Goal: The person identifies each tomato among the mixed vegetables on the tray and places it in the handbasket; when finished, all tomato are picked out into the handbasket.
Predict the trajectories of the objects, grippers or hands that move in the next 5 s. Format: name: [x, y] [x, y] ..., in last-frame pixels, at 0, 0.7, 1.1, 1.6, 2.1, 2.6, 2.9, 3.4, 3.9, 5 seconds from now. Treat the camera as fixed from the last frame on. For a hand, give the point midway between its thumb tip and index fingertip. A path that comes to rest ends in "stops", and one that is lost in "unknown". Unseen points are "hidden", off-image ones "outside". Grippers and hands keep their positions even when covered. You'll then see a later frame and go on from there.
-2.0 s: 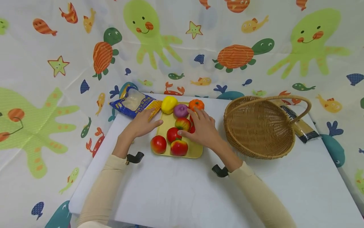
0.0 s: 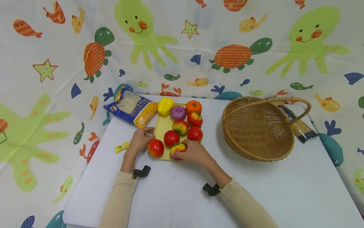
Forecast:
red-yellow tomato: [178, 151] [186, 147] [211, 140] [249, 125] [250, 112] [243, 112] [240, 112] [240, 119] [240, 123] [240, 126]
right hand: [173, 152] [182, 147] [209, 140] [248, 124] [250, 110] [241, 111] [239, 112] [241, 119] [240, 122] [251, 111]

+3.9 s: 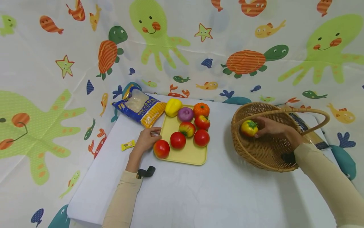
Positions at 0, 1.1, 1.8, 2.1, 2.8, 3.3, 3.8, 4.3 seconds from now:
right hand: [249, 128] [262, 118] [251, 148] [212, 154] [162, 149] [158, 150] stops

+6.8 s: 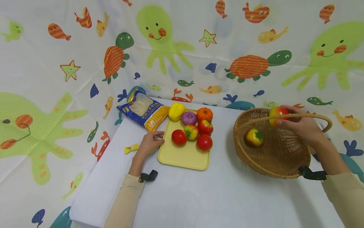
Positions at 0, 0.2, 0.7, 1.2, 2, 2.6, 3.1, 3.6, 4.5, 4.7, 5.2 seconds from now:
red-yellow tomato: [279, 116] [279, 113] [267, 120] [263, 122] [261, 124] [271, 151] stops
right hand: [277, 114] [279, 112] [265, 118] [260, 122] [259, 122] [264, 119] [271, 126] [245, 148] [200, 142] stops

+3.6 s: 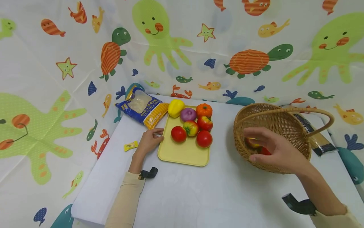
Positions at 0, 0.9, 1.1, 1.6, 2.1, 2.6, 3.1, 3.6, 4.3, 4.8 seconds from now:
red-yellow tomato: [204, 139] [204, 139] [204, 139] [204, 139] [205, 139] [205, 142] [232, 146] [266, 133] [272, 116] [265, 112]
right hand: [245, 145] [200, 140] [199, 139] [198, 139] [199, 138] [199, 141] [229, 145] [263, 132] [269, 114] [263, 110]

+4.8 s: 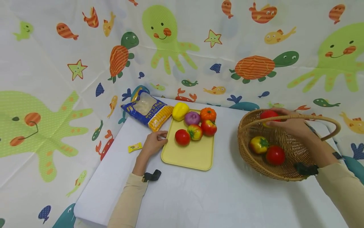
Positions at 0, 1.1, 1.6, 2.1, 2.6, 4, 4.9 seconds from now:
red-yellow tomato: [270, 118] [264, 128] [268, 130] [278, 142] stops
right hand: [267, 116] [259, 127] [262, 123] [267, 130] [236, 144] [174, 136] [172, 140]

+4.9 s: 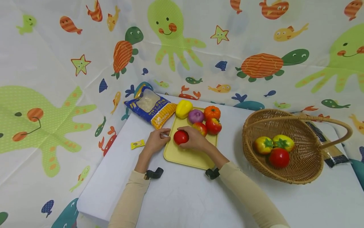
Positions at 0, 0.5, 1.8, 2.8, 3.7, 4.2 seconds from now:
red-yellow tomato: [181, 137] [186, 136] [270, 143] [285, 118] [272, 125] [270, 128]
right hand: [175, 138] [178, 137] [266, 141] [284, 116] [266, 125] [266, 125]

